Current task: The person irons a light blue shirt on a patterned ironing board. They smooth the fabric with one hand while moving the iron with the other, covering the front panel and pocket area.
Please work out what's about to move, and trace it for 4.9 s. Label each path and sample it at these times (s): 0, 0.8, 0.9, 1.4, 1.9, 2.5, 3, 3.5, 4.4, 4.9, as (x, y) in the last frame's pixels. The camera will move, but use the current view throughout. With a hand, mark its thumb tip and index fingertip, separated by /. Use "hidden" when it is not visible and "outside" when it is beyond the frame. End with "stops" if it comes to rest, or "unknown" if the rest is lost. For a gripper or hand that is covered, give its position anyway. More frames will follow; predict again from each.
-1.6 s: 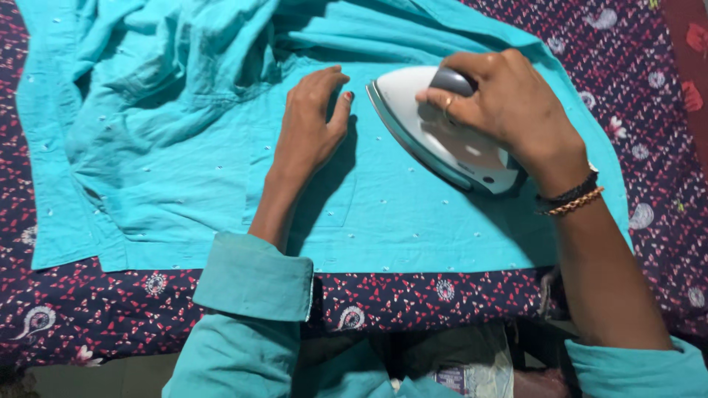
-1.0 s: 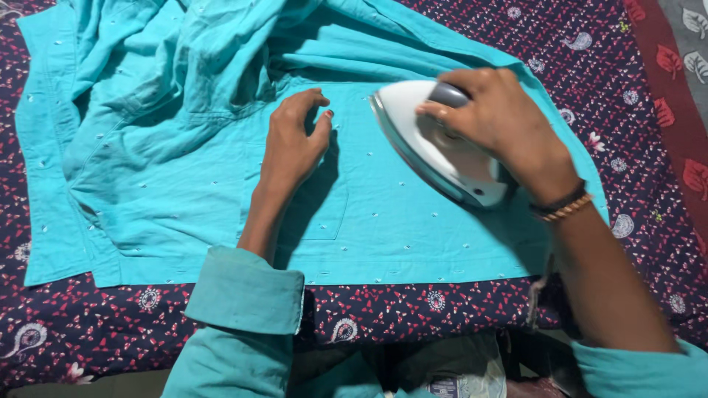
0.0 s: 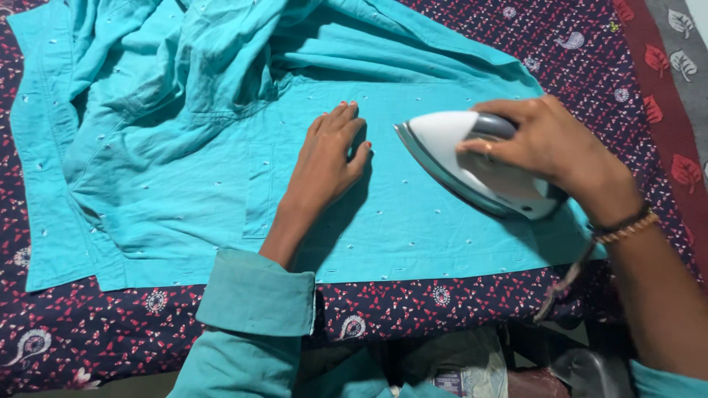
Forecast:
white and grey electric iron: (482, 163) (489, 190) (482, 176) (390, 126) (449, 181) (574, 154) (548, 162) (508, 126) (503, 193) (469, 223)
left hand: (368, 146)/(362, 122) (307, 123)/(296, 94) (312, 123)/(299, 93) (272, 96)/(280, 81) (273, 107)/(272, 92) (292, 111)/(288, 97) (303, 116)/(293, 99) (309, 113)/(302, 95) (313, 121)/(303, 96) (313, 126)/(304, 100)
right hand: (468, 148)/(481, 112) (467, 190)/(490, 168) (461, 172)/(489, 153) (365, 124)/(383, 89) (428, 190)/(445, 162) (554, 133)/(585, 130) (531, 152)/(557, 136) (489, 121)/(513, 86) (516, 194)/(511, 171) (470, 226)/(489, 209)

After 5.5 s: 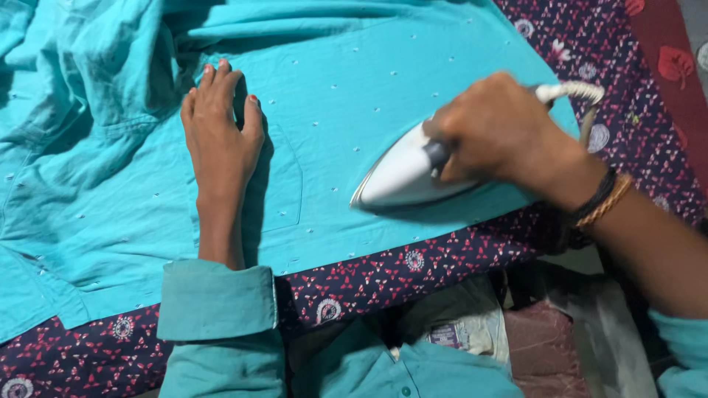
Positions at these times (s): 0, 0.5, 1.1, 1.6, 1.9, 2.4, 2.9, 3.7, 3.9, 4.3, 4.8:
white and grey electric iron: (437, 160) (422, 144) (429, 128) (458, 96) (455, 100) (498, 40) (588, 29) (591, 36) (598, 63) (541, 52) (538, 54)
left hand: (250, 99)/(237, 75) (253, 94)/(236, 68) (119, 174)/(114, 153) (254, 352)/(243, 325) (397, 333)/(393, 300) (279, 182)/(247, 142) (427, 176)/(434, 140) (424, 164)/(413, 160) (425, 165)/(430, 145) (447, 162)/(452, 102) (457, 174)/(437, 101)
right hand: (442, 161)/(443, 136) (433, 151)/(438, 128) (440, 103)/(442, 90) (474, 67)/(466, 42) (456, 84)/(446, 57) (524, 8)/(529, 10) (665, 17)/(635, 46) (664, 37)/(627, 58) (633, 62)/(602, 77) (580, 43)/(555, 55) (597, 33)/(560, 44)

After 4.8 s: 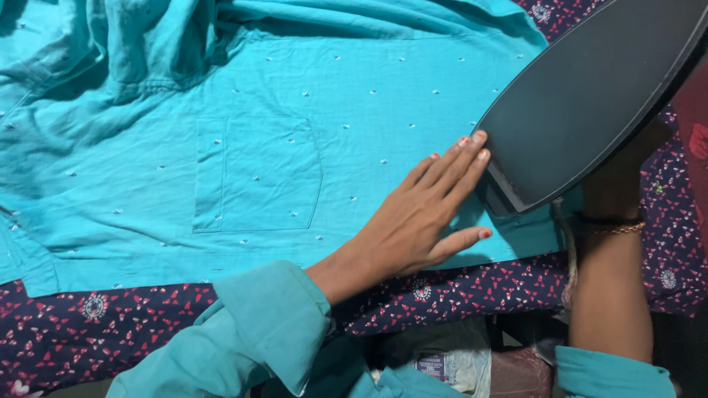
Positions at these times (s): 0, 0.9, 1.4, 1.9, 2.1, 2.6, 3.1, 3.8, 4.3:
white and grey electric iron: (581, 111) (568, 104) (387, 164) (353, 116) (371, 144) (399, 174) (218, 149) (365, 166) (223, 105)
left hand: (490, 232)/(485, 149) (375, 120)/(341, 63) (286, 64)/(243, 30) (268, 66)/(252, 44) (261, 59)/(252, 58) (232, 136)/(245, 74) (59, 94)/(19, 36) (107, 69)/(40, 41) (31, 50)/outside
right hand: (650, 105)/(606, 105) (629, 102)/(587, 89) (379, 137)/(388, 134) (332, 84)/(350, 65) (349, 137)/(361, 98) (390, 177)/(403, 135) (161, 142)/(214, 107) (346, 150)/(378, 142) (166, 82)/(207, 58)

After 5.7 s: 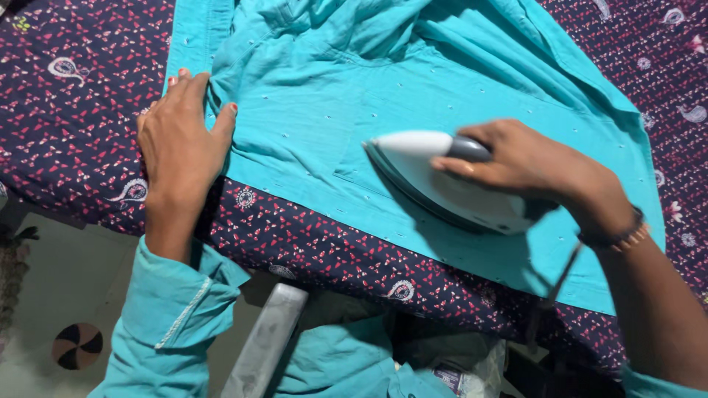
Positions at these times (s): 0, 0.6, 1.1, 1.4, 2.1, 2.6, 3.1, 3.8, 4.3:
white and grey electric iron: (456, 180) (414, 167) (364, 152) (416, 182) (350, 157) (343, 150) (382, 168) (312, 147) (405, 190)
left hand: (231, 107)/(204, 76) (224, 127)/(213, 131) (218, 119)/(186, 110) (234, 125)/(206, 127) (224, 107)/(217, 113) (224, 110)/(201, 103) (231, 110)/(217, 112) (180, 67)/(176, 79) (229, 90)/(195, 87)
right hand: (437, 169)/(455, 165) (395, 158)/(418, 154) (335, 134)/(362, 125) (392, 168)/(414, 161) (326, 148)/(358, 139) (312, 139)/(343, 128) (357, 159)/(379, 150) (274, 133)/(309, 123) (382, 177)/(407, 169)

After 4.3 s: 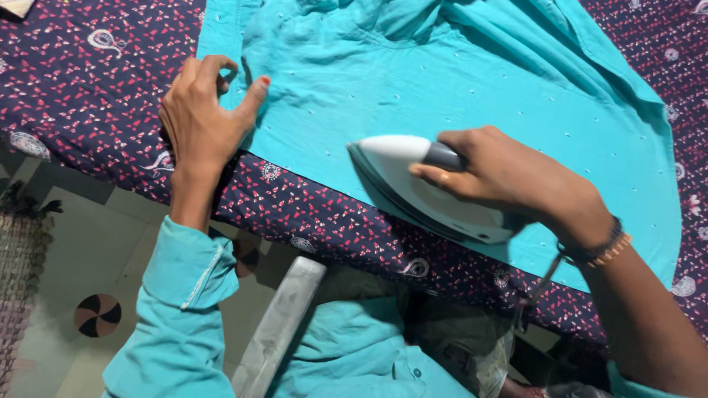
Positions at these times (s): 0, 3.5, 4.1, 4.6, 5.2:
white and grey electric iron: (434, 188) (358, 44) (347, 47) (360, 47) (374, 48)
left hand: (263, 80)/(230, 76) outside outside/(213, 4) unknown
right hand: (413, 174)/(437, 167) outside (316, 14)/(355, 27) unknown

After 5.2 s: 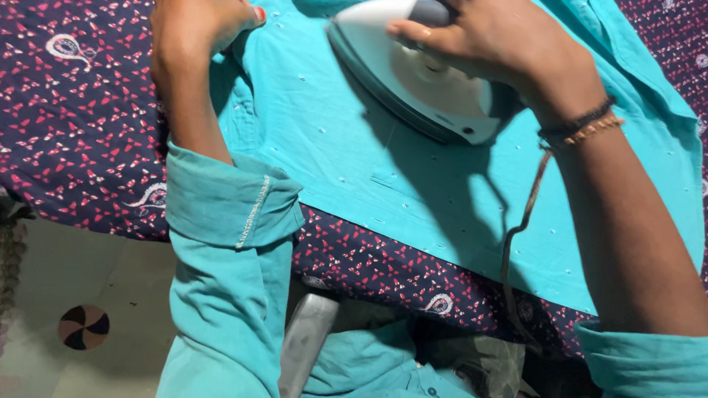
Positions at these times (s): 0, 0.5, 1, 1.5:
white and grey electric iron: (423, 72) (568, 234) (547, 157) (555, 121)
left hand: (263, 18)/(235, 17) outside (457, 110)/(467, 63) (460, 110)/(469, 59)
right hand: (399, 32)/(426, 27) (567, 205)/(585, 216) (553, 112)/(573, 126) (555, 76)/(582, 72)

